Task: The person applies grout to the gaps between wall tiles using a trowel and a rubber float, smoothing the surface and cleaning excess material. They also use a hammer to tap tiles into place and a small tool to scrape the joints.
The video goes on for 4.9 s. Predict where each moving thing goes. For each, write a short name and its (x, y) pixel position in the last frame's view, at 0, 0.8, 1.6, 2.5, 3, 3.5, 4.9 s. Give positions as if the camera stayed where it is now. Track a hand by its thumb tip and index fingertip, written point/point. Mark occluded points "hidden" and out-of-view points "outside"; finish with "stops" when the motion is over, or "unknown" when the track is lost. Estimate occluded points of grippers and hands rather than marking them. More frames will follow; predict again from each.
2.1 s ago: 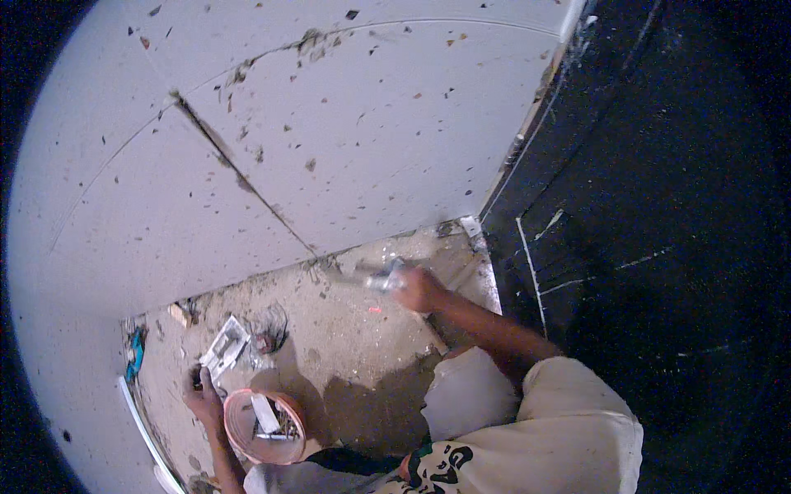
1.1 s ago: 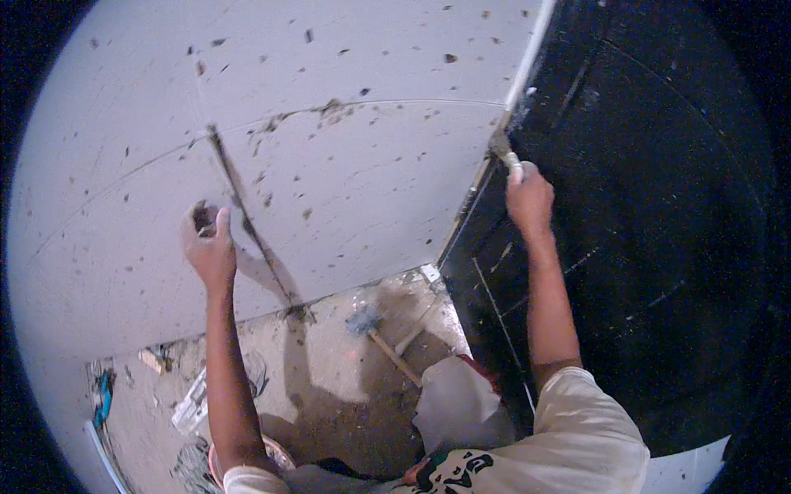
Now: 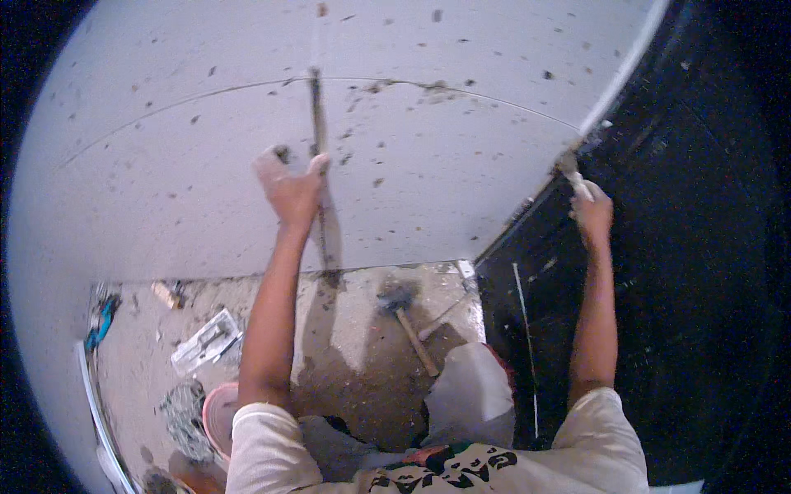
putty knife with a pale handle: (575, 179) (562, 169) (574, 175) (593, 161) (593, 159) stops
left hand: (320, 158)/(279, 155) (518, 210)/(521, 195) (532, 207)/(536, 196) (221, 409)/(214, 407) (260, 422)/(254, 415) (274, 425)/(276, 426) (198, 373)/(197, 371)
right hand: (579, 185)/(578, 183) (555, 175)/(563, 173) (569, 183)/(572, 180) (590, 173)/(592, 157) (591, 165)/(590, 155) (594, 165)/(598, 162) (600, 166)/(606, 158)

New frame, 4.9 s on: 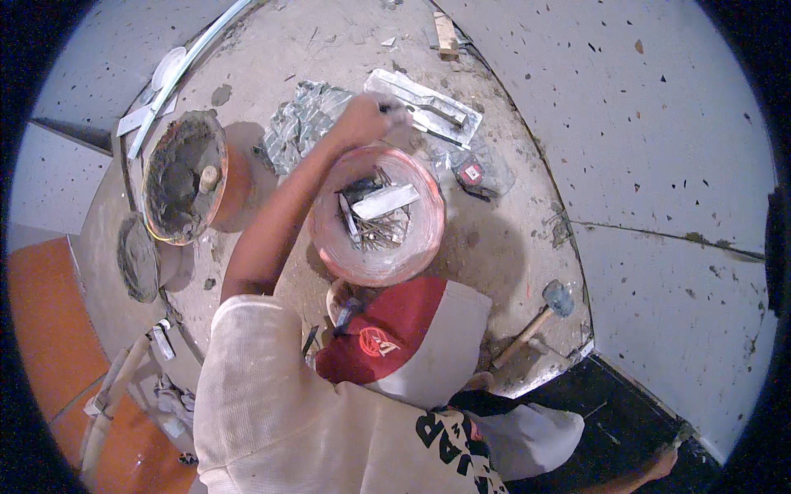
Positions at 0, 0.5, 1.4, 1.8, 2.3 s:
left hand: (405, 118)/(402, 113) (376, 111)/(374, 107) (434, 78)/(431, 76) (665, 359)/(660, 345) (678, 418)/(676, 411)
right hand: (670, 446)/(675, 449) (670, 450)/(673, 453) (674, 431)/(671, 434) (676, 430)/(674, 435) (680, 433)/(677, 430)

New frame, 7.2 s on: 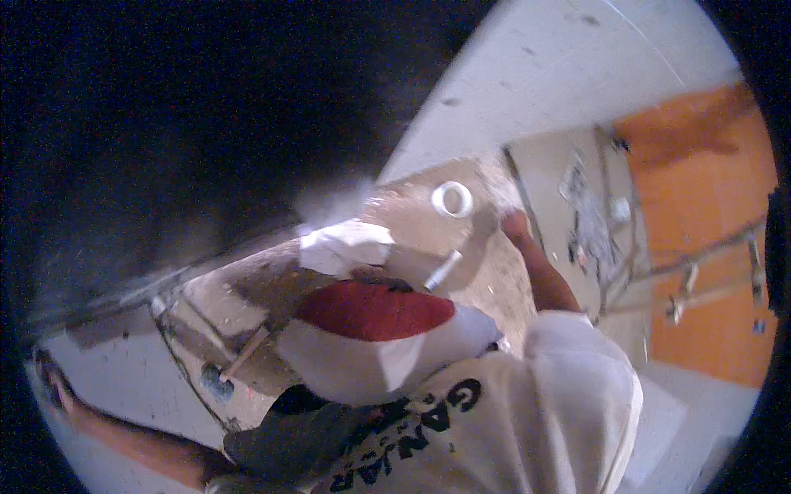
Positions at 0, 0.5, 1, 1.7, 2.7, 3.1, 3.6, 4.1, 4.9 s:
putty knife with a pale handle: (45, 370) (36, 335) hidden hidden hidden (29, 327) (30, 312) (32, 317) (42, 319)
right hand: (500, 220)/(505, 220) (287, 284)/(284, 281) unknown

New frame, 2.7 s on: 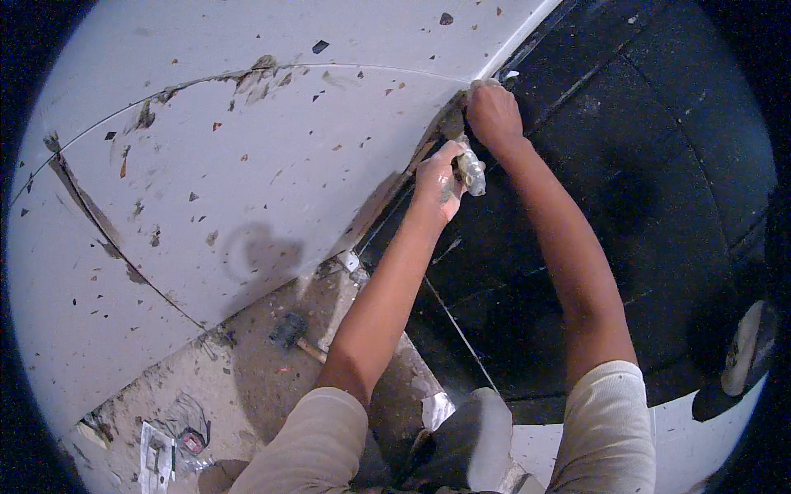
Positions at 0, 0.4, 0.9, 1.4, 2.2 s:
putty knife with a pale handle: (465, 152) (461, 151) (467, 158) (461, 156) (440, 159)
left hand: (461, 144)/(466, 146) (460, 142)/(464, 144) (467, 155)/(472, 157) (459, 166)/(462, 168) (385, 187)/(385, 194)
right hand: (475, 97)/(479, 100) (470, 92)/(472, 91) (475, 137)/(484, 126) (468, 171)/(468, 169) (436, 175)/(446, 163)

